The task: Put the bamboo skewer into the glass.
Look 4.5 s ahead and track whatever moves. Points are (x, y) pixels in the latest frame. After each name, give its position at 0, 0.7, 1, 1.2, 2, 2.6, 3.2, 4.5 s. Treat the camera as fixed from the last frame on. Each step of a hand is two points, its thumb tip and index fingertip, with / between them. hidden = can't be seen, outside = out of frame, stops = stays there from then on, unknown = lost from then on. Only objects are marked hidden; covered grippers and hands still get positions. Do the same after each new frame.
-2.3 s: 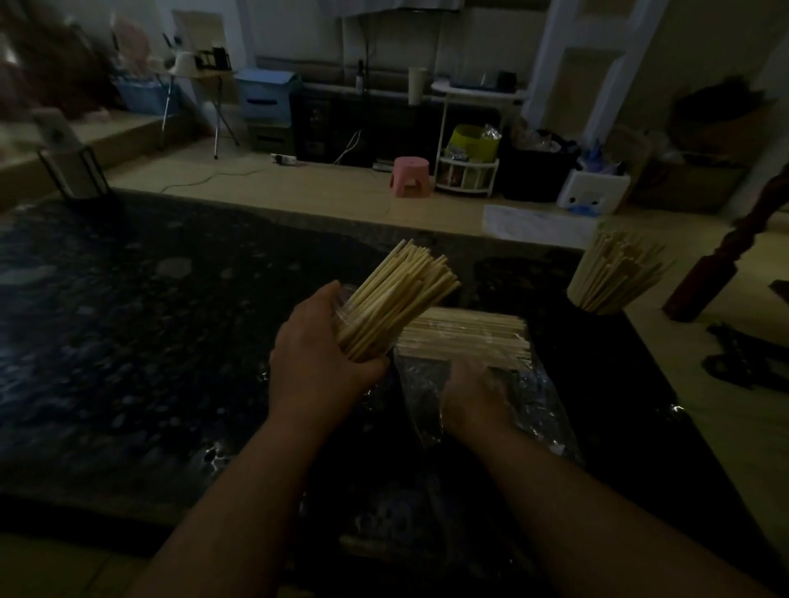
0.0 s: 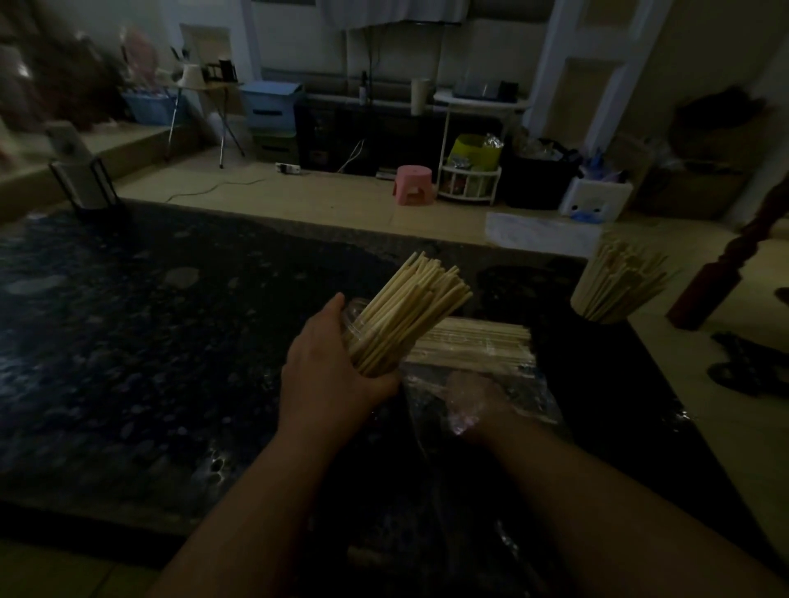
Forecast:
clear glass filled with bamboo skewers: (359, 344) (362, 357) (367, 369) (364, 370) (374, 380) (387, 391) (395, 394) (362, 364)
small bunch of bamboo skewers: (475, 397) (504, 474) (544, 462) (556, 445) (548, 364) (567, 356) (480, 369) hidden
left hand: (404, 373)/(339, 287) (405, 395)/(359, 314) (410, 407)/(365, 325) (405, 409)/(361, 322) (408, 418)/(379, 329) (415, 431)/(390, 332) (421, 437)/(405, 336) (402, 402)/(364, 319)
right hand: (448, 402)/(454, 387) (450, 463)/(447, 439) (480, 451)/(474, 442) (486, 429)/(495, 432) (524, 357)/(521, 345) (550, 330)/(540, 341) (515, 329)/(517, 320) (477, 453)/(479, 478)

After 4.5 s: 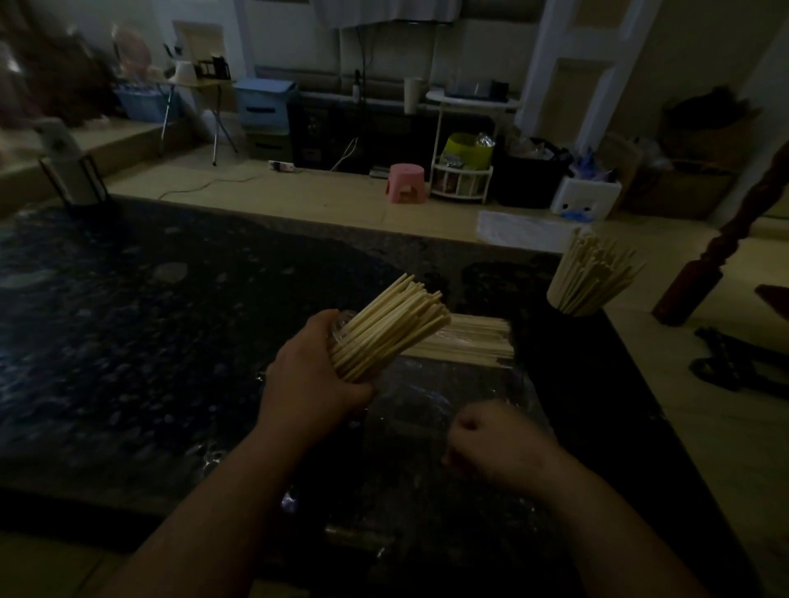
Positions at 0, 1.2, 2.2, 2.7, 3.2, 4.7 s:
clear glass filled with bamboo skewers: (340, 351) (332, 328) (333, 329) (332, 329) (330, 336) (367, 376)
small bunch of bamboo skewers: hidden hidden (450, 362) (456, 375) (466, 409) (522, 346)
left hand: (378, 387)/(343, 308) (370, 356)/(328, 294) (374, 357)/(331, 294) (373, 360)/(329, 296) (378, 365)/(329, 297) (390, 416)/(379, 333)
right hand: (448, 435)/(450, 458) (430, 367)/(430, 353) (419, 366)/(421, 349) (428, 378)/(436, 361) (430, 406)/(433, 383) (502, 317)/(482, 323)

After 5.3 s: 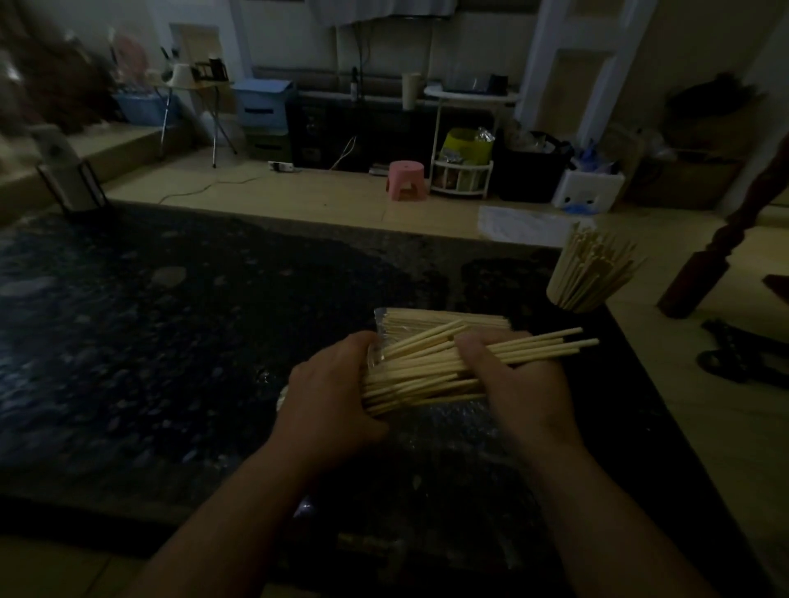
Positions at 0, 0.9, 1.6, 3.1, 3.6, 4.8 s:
clear glass filled with bamboo skewers: (367, 381) (367, 378) (329, 346) (320, 331) (319, 330) (334, 362)
small bunch of bamboo skewers: hidden hidden hidden hidden (457, 368) (504, 443)
left hand: (387, 421)/(384, 335) (391, 417)/(382, 331) (368, 379)/(330, 307) (364, 360)/(319, 299) (362, 362)/(318, 298) (380, 399)/(331, 312)
right hand: (462, 332)/(465, 339) (499, 315)/(472, 303) (439, 421)/(439, 433) (424, 355)/(425, 343) (435, 360)/(438, 350) (434, 434)/(447, 422)

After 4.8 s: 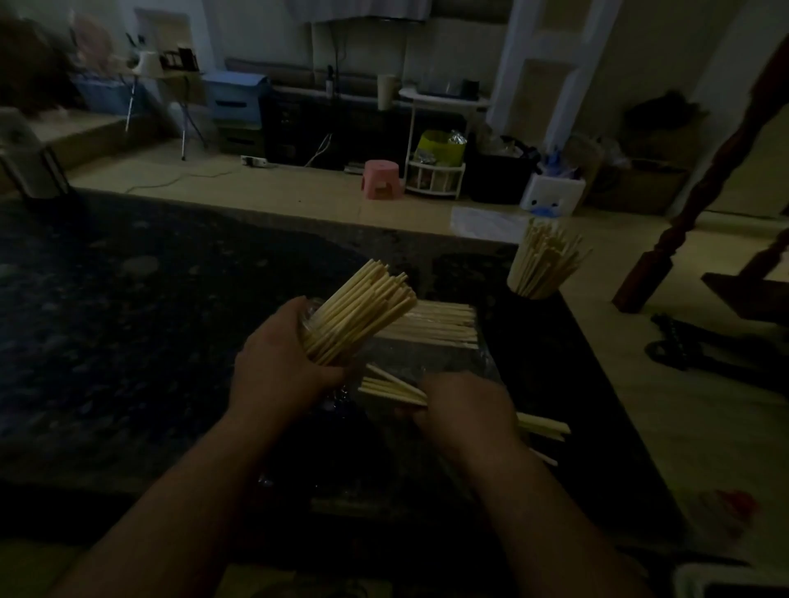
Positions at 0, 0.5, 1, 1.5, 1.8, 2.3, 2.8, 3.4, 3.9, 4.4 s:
clear glass filled with bamboo skewers: (311, 338) (322, 355) (333, 357) (344, 358) (346, 361) (348, 359) (345, 358) (320, 345) (298, 325) (293, 310)
small bunch of bamboo skewers: (464, 408) (483, 348) (481, 321) (459, 329) (427, 332) (379, 343) hidden hidden hidden hidden
left hand: (353, 371)/(308, 293) (353, 391)/(327, 311) (353, 396)/(343, 315) (363, 396)/(354, 315) (365, 398)/(359, 316) (367, 397)/(360, 315) (365, 396)/(359, 317) (347, 380)/(329, 304) (336, 357)/(292, 280) (330, 336)/(288, 269)
right hand: (402, 402)/(414, 392) (439, 316)/(461, 337) (471, 285)/(446, 303) (449, 296)/(439, 313) (418, 301)/(418, 305) (449, 293)/(452, 270) (417, 322)/(408, 322) (440, 331)/(430, 330) (390, 426)/(399, 380) (390, 359)/(404, 334)

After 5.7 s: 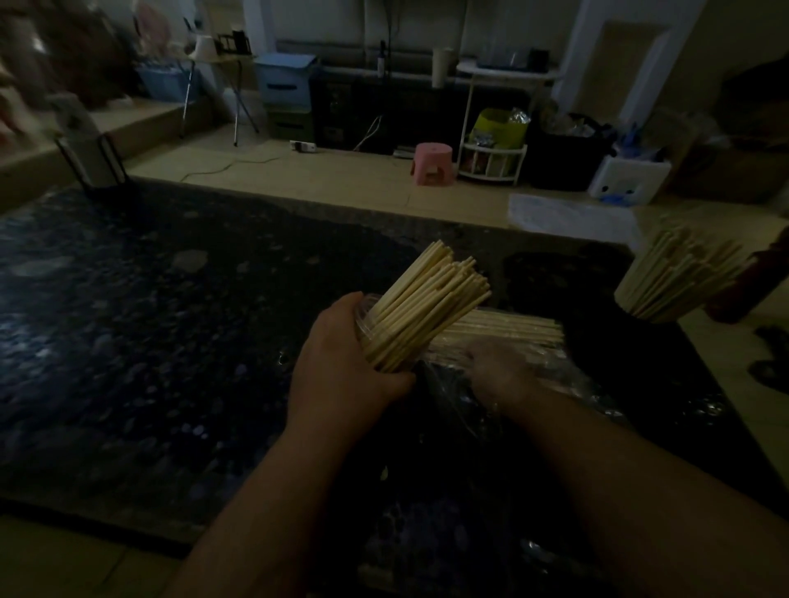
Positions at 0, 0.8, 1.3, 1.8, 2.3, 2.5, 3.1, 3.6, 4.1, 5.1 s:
clear glass filled with bamboo skewers: (369, 338) (370, 346) (373, 378) (379, 385) (391, 385) (397, 391) (417, 404) (422, 404) (418, 401) (373, 359)
small bunch of bamboo skewers: hidden (519, 432) (580, 499) (607, 436) (627, 401) (694, 389) (590, 379) (479, 373) hidden hidden
left hand: (415, 373)/(365, 285) (417, 386)/(360, 288) (427, 424)/(379, 336) (429, 429)/(391, 333) (429, 432)/(403, 329) (433, 442)/(412, 332) (445, 456)/(436, 346) (451, 457)/(441, 343) (445, 452)/(437, 337) (417, 400)/(383, 312)
right hand: (466, 374)/(463, 353) (464, 411)/(470, 405) (499, 472)/(509, 468) (546, 424)/(560, 420) (599, 356)/(578, 347) (672, 332)/(617, 325) (574, 339)/(555, 363) (623, 332)/(587, 334) (582, 340)/(555, 329) (481, 478)/(469, 425)

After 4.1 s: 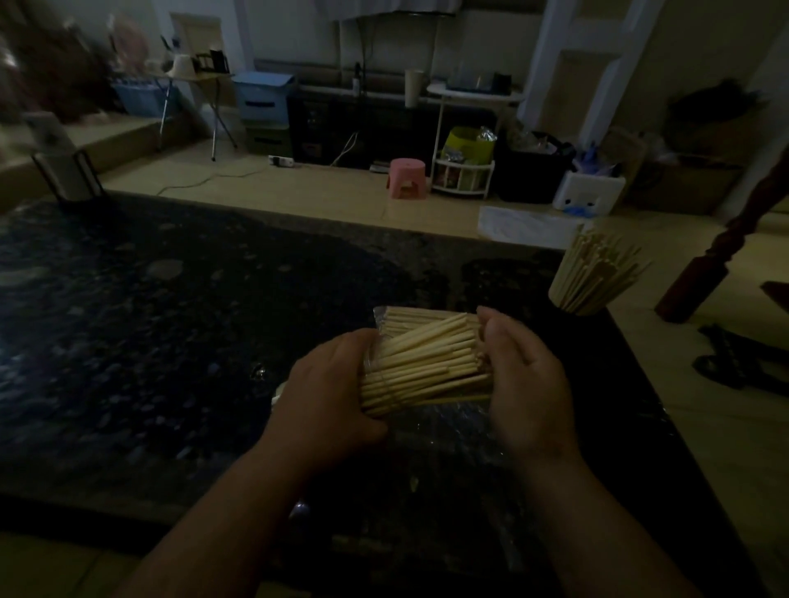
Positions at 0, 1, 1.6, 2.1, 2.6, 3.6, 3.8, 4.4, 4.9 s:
clear glass filled with bamboo skewers: (365, 380) (327, 346) (318, 327) (322, 329) (323, 330) (327, 350) (324, 363) (337, 380) (359, 382)
small bunch of bamboo skewers: hidden hidden hidden hidden (456, 369) (473, 436) (493, 456) (539, 385) (546, 349)
left hand: (387, 422)/(381, 325) (364, 380)/(336, 305) (356, 358)/(317, 288) (359, 357)/(322, 288) (363, 359)/(323, 287) (374, 387)/(322, 292) (368, 405)/(336, 326) (373, 424)/(343, 319) (382, 423)/(371, 324)
right hand: (489, 321)/(469, 313) (426, 451)/(419, 407) (409, 359)/(422, 328) (418, 355)/(421, 351) (428, 362)/(431, 349) (418, 426)/(426, 412) (436, 443)/(448, 437) (485, 370)/(507, 374) (527, 314)/(508, 326)

